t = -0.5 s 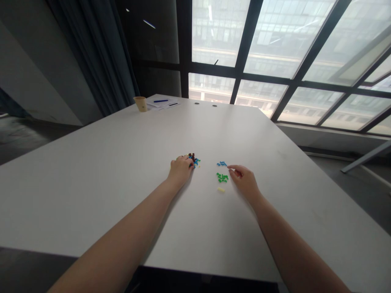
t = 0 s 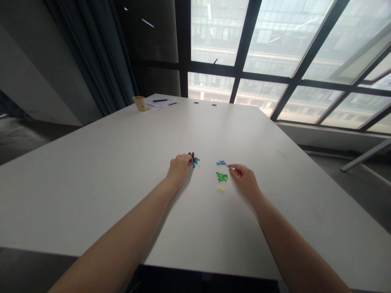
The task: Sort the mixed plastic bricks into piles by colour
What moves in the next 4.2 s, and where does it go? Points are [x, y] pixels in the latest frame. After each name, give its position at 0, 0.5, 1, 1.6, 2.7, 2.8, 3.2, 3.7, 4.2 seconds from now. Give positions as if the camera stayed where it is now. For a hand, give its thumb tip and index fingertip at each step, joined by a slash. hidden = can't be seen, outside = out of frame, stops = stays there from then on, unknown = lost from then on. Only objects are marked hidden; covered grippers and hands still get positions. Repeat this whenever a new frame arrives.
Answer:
small blue brick: hidden hidden hidden [209, 170] [224, 164] stops
left hand: [191, 162]/[192, 163] [194, 165]/[195, 166] [197, 165]/[199, 166] [209, 171]/[207, 169] [194, 165]/[198, 164] [194, 166]/[199, 164] [198, 168]/[201, 169] [196, 167]/[198, 169] [210, 170]/[211, 170]
right hand: [232, 170]/[227, 168] [231, 170]/[227, 169] [232, 170]/[227, 169] [231, 170]/[226, 169] [226, 166]/[225, 167] [228, 165]/[227, 166] [230, 166]/[228, 167] [235, 165]/[233, 166] [239, 164]/[236, 163]

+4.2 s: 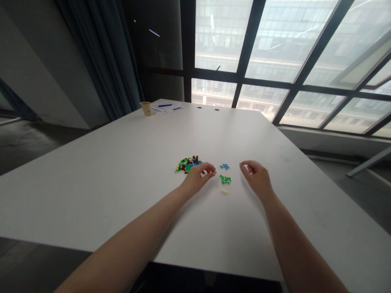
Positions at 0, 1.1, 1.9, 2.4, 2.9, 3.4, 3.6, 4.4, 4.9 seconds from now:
tiny yellow brick: [216, 172] [225, 205] stops
pale yellow brick: hidden hidden hidden [213, 178] [218, 179] [218, 180] [229, 187] [227, 182] [230, 193]
left hand: [214, 173]/[215, 173] [203, 168]/[207, 167] [213, 180]/[215, 180] [211, 180]/[215, 182] [221, 178]/[217, 174] [221, 177]/[216, 174] [214, 169]/[208, 168] [208, 168]/[205, 165] [190, 159]/[193, 158]
right hand: [242, 167]/[240, 166] [232, 192]/[234, 193] [229, 178]/[237, 185] [227, 179]/[235, 186] [222, 180]/[219, 178] [221, 182]/[219, 183] [230, 186]/[229, 188] [230, 184]/[228, 185] [238, 191]/[237, 192]

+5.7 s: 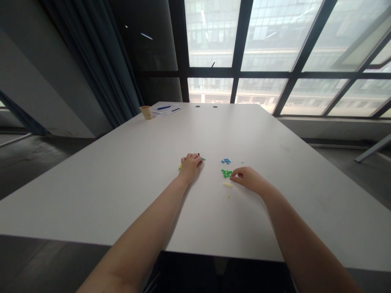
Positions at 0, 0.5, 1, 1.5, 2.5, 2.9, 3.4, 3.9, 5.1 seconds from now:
small blue brick: hidden [218, 170] [219, 172] [234, 162] [228, 161] [228, 161] [228, 161] [228, 161] hidden
small blue brick: hidden hidden hidden hidden hidden [200, 162] [211, 162] [214, 165] [226, 162]
left hand: [201, 162]/[203, 163] [219, 173]/[216, 170] [220, 175]/[217, 174] [206, 161]/[205, 156] [202, 163]/[205, 159] [202, 164]/[203, 163] [212, 164]/[211, 160] [214, 166]/[216, 158] [215, 168]/[214, 156]
right hand: [231, 177]/[232, 180] [227, 173]/[225, 171] [223, 175]/[221, 174] [236, 163]/[234, 164] [246, 166]/[244, 167] [243, 162]/[241, 162] [240, 164]/[238, 164] [237, 166]/[234, 166] [226, 165]/[227, 165]

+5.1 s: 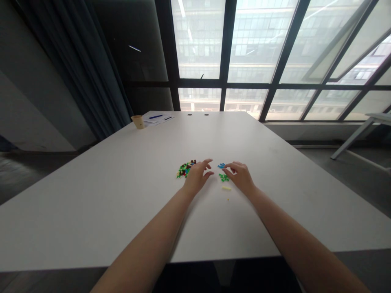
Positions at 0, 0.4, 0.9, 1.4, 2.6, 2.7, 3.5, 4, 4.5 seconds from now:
small green brick: hidden hidden hidden hidden [220, 173] [221, 175] [228, 176] stops
left hand: [213, 173]/[212, 161] [199, 165]/[198, 157] [199, 169]/[202, 164] [201, 171]/[202, 171] [219, 176]/[217, 172] [219, 176]/[218, 172] [220, 185]/[225, 183] [219, 185]/[225, 180] [189, 166]/[193, 165]
right hand: [224, 169]/[224, 169] [221, 163]/[222, 164] [230, 162]/[228, 164] [233, 168]/[231, 170] [225, 176]/[219, 172] [223, 177]/[217, 174] [233, 174]/[231, 176] stops

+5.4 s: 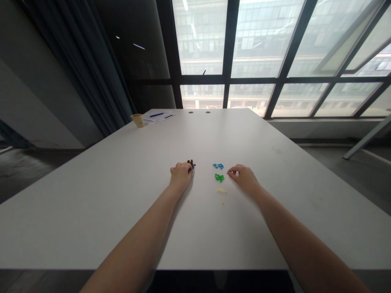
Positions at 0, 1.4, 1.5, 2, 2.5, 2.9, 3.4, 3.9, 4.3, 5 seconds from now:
small blue brick: hidden [213, 179] [213, 180] [215, 181] [215, 182] [223, 163] [221, 163] [220, 164] [220, 164] hidden
left hand: [192, 171]/[193, 172] [213, 178]/[212, 177] [213, 178]/[213, 178] [212, 177]/[217, 180] [214, 177]/[218, 183] [191, 158]/[194, 162] [186, 157]/[188, 160] [194, 170]/[197, 166] [191, 168]/[194, 164] [197, 166]/[197, 166]
right hand: [230, 173]/[228, 174] [228, 174]/[226, 175] [228, 174]/[226, 176] [225, 174]/[222, 174] [219, 184]/[214, 181] [224, 163]/[223, 163] [222, 162]/[222, 162] [229, 168]/[228, 170] [234, 169]/[231, 171] [245, 161]/[242, 162]

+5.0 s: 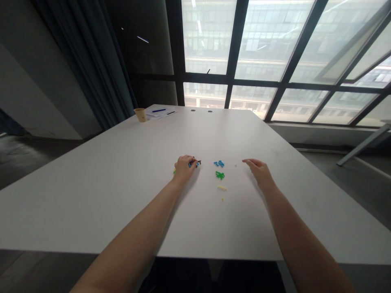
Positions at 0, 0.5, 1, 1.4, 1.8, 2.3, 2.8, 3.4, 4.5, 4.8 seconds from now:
long dark brown brick: [192, 162] [218, 174] [240, 173] stops
thin dark brown brick: [200, 162] [200, 162] [200, 162] [200, 162] [203, 164] [206, 166] [219, 175] [230, 168] [240, 171] [240, 171]
left hand: [198, 163]/[199, 163] [216, 175]/[215, 177] [200, 161]/[200, 162] [191, 161]/[195, 157] [198, 168]/[204, 166] [207, 168]/[207, 168] [220, 176]/[217, 177] [211, 173]/[211, 172] [193, 168]/[194, 170] [193, 169]/[196, 168]
right hand: [245, 161]/[242, 161] [222, 178]/[219, 173] [244, 173]/[243, 173] [244, 170]/[243, 170] [240, 169]/[239, 170] [242, 166]/[240, 168] [233, 169]/[230, 168] [233, 169]/[232, 170] [244, 170]/[241, 171] [243, 170]/[241, 172]

